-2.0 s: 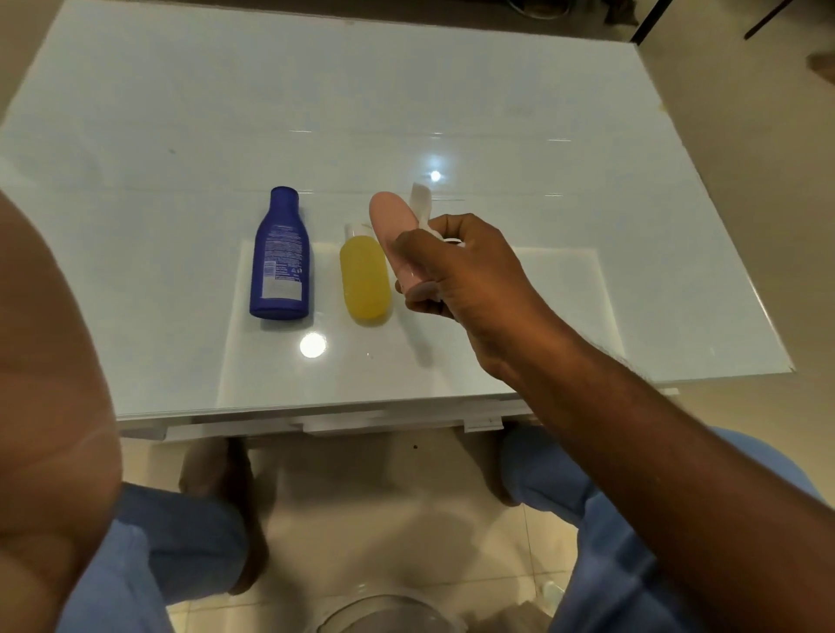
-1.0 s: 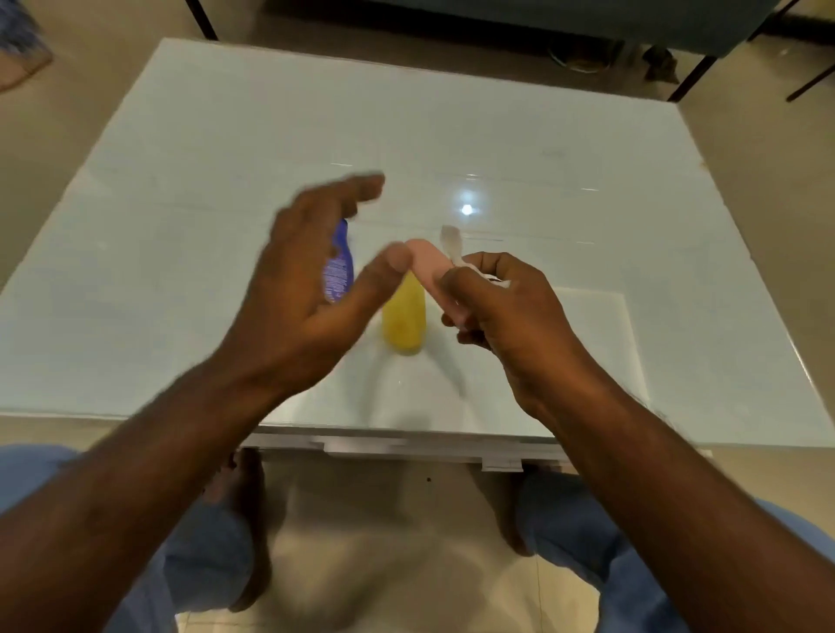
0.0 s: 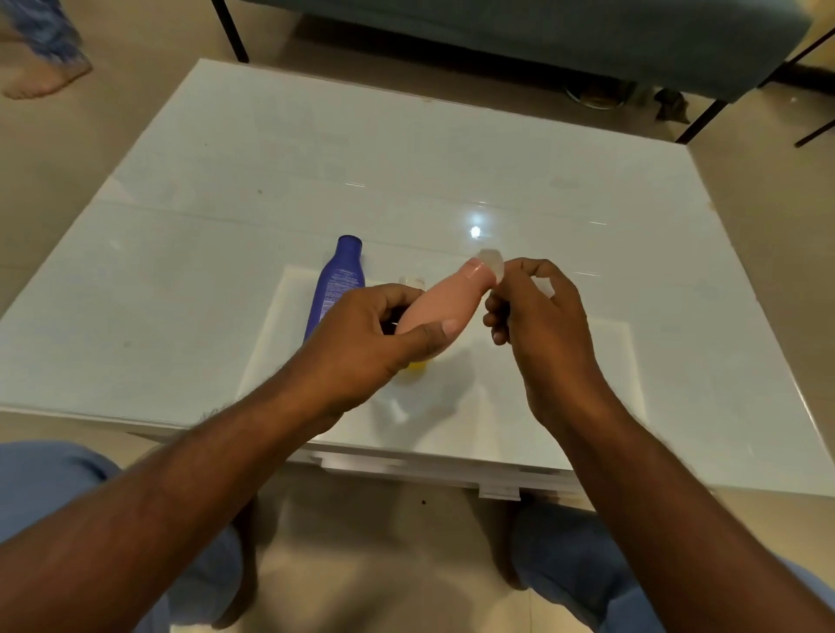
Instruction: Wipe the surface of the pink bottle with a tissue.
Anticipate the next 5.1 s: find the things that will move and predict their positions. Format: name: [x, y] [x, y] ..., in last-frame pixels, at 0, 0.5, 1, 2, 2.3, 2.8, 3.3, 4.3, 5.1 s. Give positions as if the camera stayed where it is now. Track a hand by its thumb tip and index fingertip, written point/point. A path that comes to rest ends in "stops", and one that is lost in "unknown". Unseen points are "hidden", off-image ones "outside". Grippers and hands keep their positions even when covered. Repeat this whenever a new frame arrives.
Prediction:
pink bottle: [444, 304] [429, 309] [428, 303] [431, 311] [428, 309] [440, 315] [428, 297] [445, 306] [436, 305]
white tissue: [492, 264] [501, 286] [507, 290] [486, 297] [486, 287] [491, 289] [457, 314] [479, 315] [477, 303]
left hand: [450, 319]/[436, 296] [435, 318]/[424, 298] [431, 314]/[420, 295] [440, 314]/[439, 323] [428, 316]/[422, 302] [444, 314]/[445, 320] [419, 292]/[431, 302] [443, 304]/[454, 304] [431, 299]/[442, 310]
right hand: [506, 272]/[493, 283] [483, 275]/[470, 259] [465, 287]/[483, 289] [461, 308]/[472, 255] [488, 297]/[469, 277] [470, 275]/[488, 289] [446, 306]/[463, 316] [482, 287]/[484, 269] [467, 292]/[465, 271]

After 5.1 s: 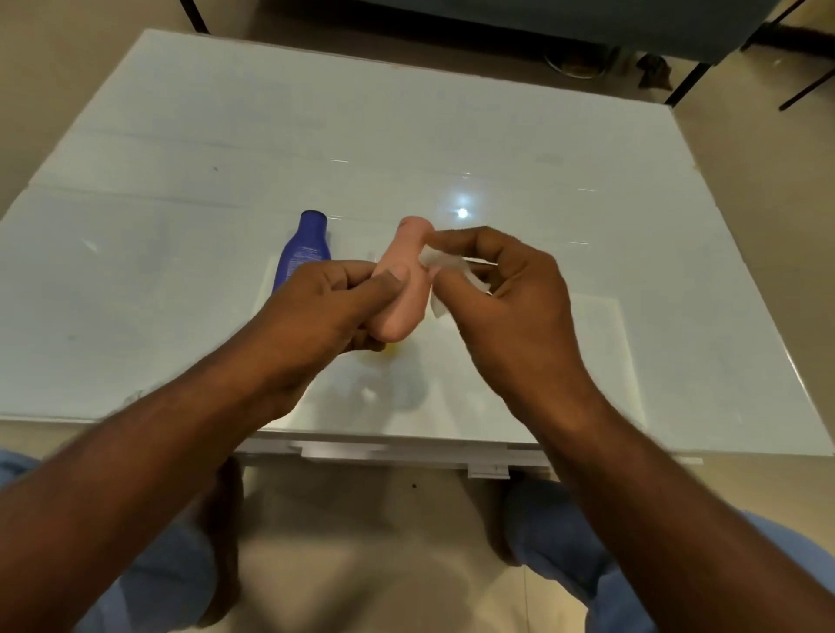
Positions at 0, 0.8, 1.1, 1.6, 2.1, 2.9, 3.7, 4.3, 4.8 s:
pink bottle: [403, 277] [392, 258] [399, 266] [407, 271] [377, 260] [395, 272] [401, 269] [412, 274] [393, 261]
white tissue: [447, 271] [437, 293] [453, 278] [456, 272] [416, 306] [436, 297] [456, 294] [451, 257] [430, 295]
left hand: [396, 269]/[412, 283] [385, 252]/[405, 271] [393, 260]/[411, 275] [399, 266]/[415, 275] [373, 254]/[392, 276] [391, 268]/[404, 285] [390, 263]/[404, 276] [400, 263]/[413, 274] [383, 251]/[390, 265]
right hand: [436, 260]/[433, 238] [426, 268]/[428, 251] [431, 269]/[427, 246] [443, 257]/[441, 245] [403, 300]/[398, 289] [420, 289]/[408, 281] [427, 282]/[417, 281] [453, 252]/[446, 243] [415, 284]/[415, 283]

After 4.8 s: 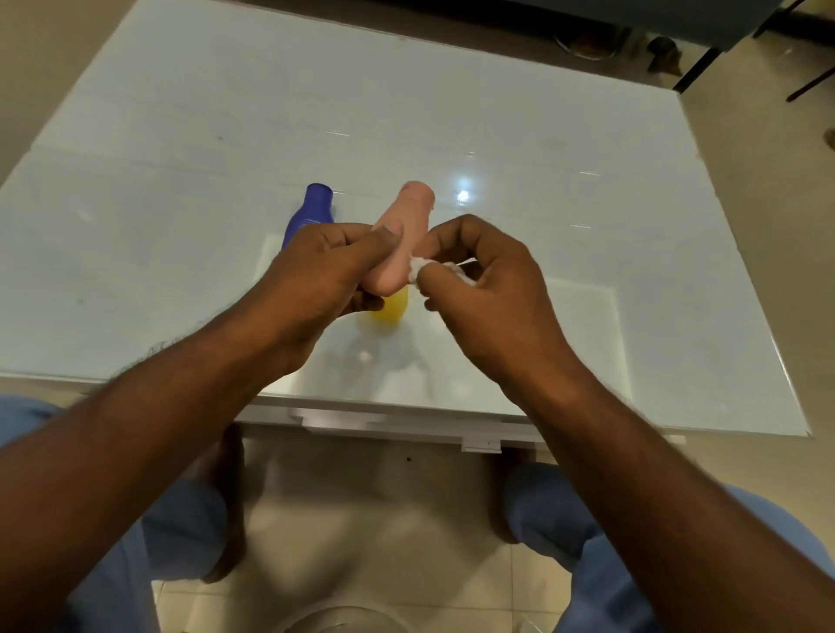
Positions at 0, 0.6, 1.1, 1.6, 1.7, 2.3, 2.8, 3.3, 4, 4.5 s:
pink bottle: [399, 236] [403, 241] [415, 249] [417, 249] [410, 248] [409, 242] [412, 242] [407, 243] [423, 263] [420, 268]
white tissue: [434, 270] [451, 250] [470, 235] [465, 223] [449, 240] [448, 234] [462, 229] [443, 250] [463, 210] [477, 229]
left hand: [390, 226]/[396, 239] [394, 230]/[399, 243] [403, 238]/[411, 248] [407, 241]/[414, 247] [404, 238]/[413, 251] [401, 232]/[412, 247] [406, 233]/[413, 248] [402, 236]/[414, 257] [421, 256]/[430, 250] [426, 260]/[435, 262]
right hand: [421, 259]/[421, 257] [437, 244]/[435, 235] [451, 227]/[451, 223] [454, 219]/[457, 215] [433, 234]/[437, 235] [438, 233]/[441, 232] [448, 229]/[452, 222] [428, 247]/[434, 241] [460, 215]/[447, 197] [450, 227]/[461, 222]

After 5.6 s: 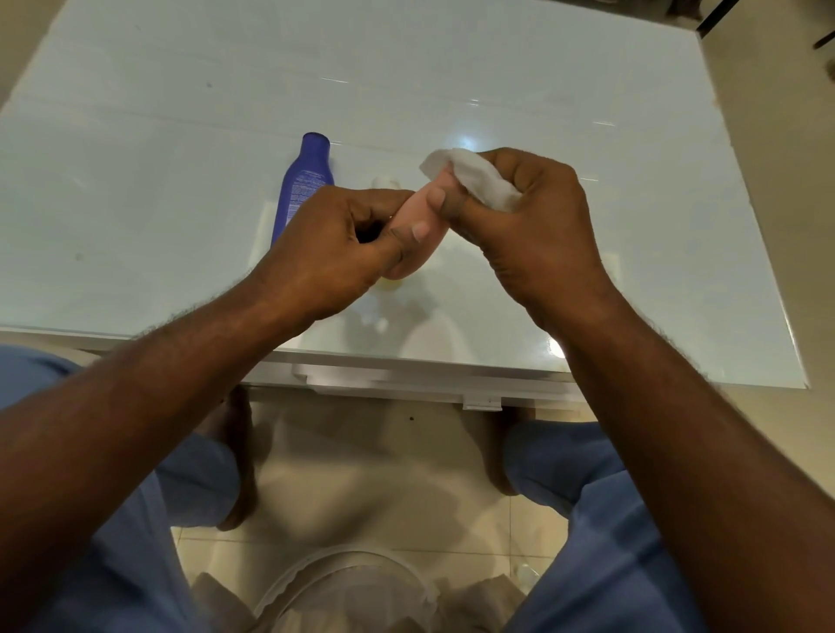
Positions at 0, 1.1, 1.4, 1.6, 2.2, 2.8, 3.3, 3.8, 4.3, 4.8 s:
pink bottle: [420, 222] [431, 214] [428, 216] [432, 214] [434, 213] [437, 214] [440, 214] [435, 206] [430, 220] [427, 221]
white tissue: [472, 175] [534, 157] [483, 166] [517, 159] [509, 136] [517, 146] [518, 151] [458, 150] [495, 163] [491, 177]
left hand: [432, 211]/[443, 196] [423, 206]/[427, 197] [424, 208]/[430, 197] [424, 206]/[433, 200] [429, 205]/[434, 199] [427, 207]/[432, 196] [430, 207]/[441, 194] [417, 210]/[431, 207] [427, 204]/[441, 205] [420, 205]/[432, 193]
right hand: [436, 189]/[455, 181] [570, 109]/[512, 139] [502, 149]/[487, 153] [501, 166]/[501, 142] [528, 138]/[522, 120] [523, 138]/[503, 130] [520, 159]/[528, 138] [417, 191]/[452, 129] [443, 161]/[479, 151] [434, 177]/[480, 168]

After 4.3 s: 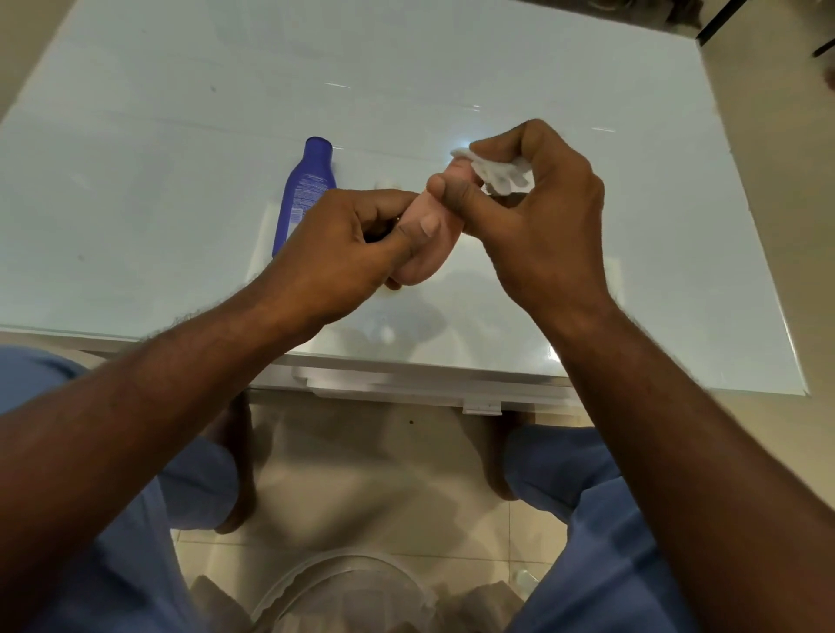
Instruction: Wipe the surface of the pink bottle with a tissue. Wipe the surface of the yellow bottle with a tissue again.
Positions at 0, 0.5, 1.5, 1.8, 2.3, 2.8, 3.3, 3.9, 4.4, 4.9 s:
pink bottle: [432, 224] [425, 216] [388, 189] [400, 188] [410, 168] [420, 186] [409, 199] [445, 213] [473, 237] [469, 236]
yellow bottle: [391, 251] [391, 251] [391, 251] [391, 251] [391, 251] [391, 251] [391, 251] [391, 251] [395, 235] [403, 231]
white tissue: [496, 170] [492, 183] [419, 178] [439, 198] [454, 202] [449, 167] [430, 225] [491, 263] hidden hidden
left hand: [429, 209]/[442, 210] [421, 210]/[434, 198] [395, 187]/[398, 198] [396, 161]/[393, 174] [374, 149]/[368, 164] [412, 209]/[399, 183] [422, 212]/[412, 185] [394, 194]/[389, 163] [390, 268]/[398, 224] [392, 263]/[402, 229]
right hand: [445, 167]/[480, 157] [436, 182]/[482, 174] [398, 218]/[426, 194] [397, 215]/[425, 162] [466, 178]/[470, 162] [447, 197]/[455, 154] [451, 207]/[439, 194] [442, 236]/[471, 249] [457, 283]/[501, 247] [448, 266]/[493, 244]

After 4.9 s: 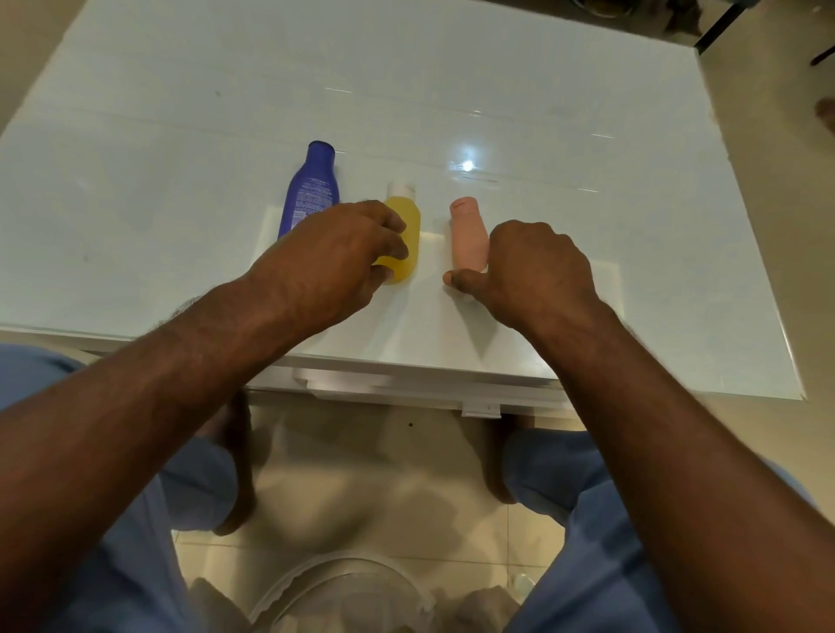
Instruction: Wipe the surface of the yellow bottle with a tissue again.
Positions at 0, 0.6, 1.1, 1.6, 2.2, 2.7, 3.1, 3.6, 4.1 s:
pink bottle: [468, 240] [468, 239] [462, 270] stops
yellow bottle: [403, 235] [399, 235] [391, 228] [392, 233] [400, 226] [382, 223] [387, 236] [367, 238] [366, 240]
white tissue: hidden hidden [484, 253] [438, 291] [447, 267] [450, 237] [446, 168] [436, 205] [460, 164]
left hand: [392, 267]/[402, 233] [393, 267]/[402, 240] [405, 234]/[380, 182] [395, 232]/[372, 193] [399, 251]/[371, 182] [362, 155]/[399, 201] [366, 159]/[424, 203] [349, 154]/[405, 195] [347, 156]/[403, 208]
right hand: [448, 270]/[493, 248] [444, 276]/[501, 259] [444, 206]/[459, 215] [399, 260]/[418, 248] [431, 231]/[422, 230] [435, 179]/[441, 218] [455, 183]/[468, 159] [466, 204]/[443, 151] [475, 193]/[457, 204]

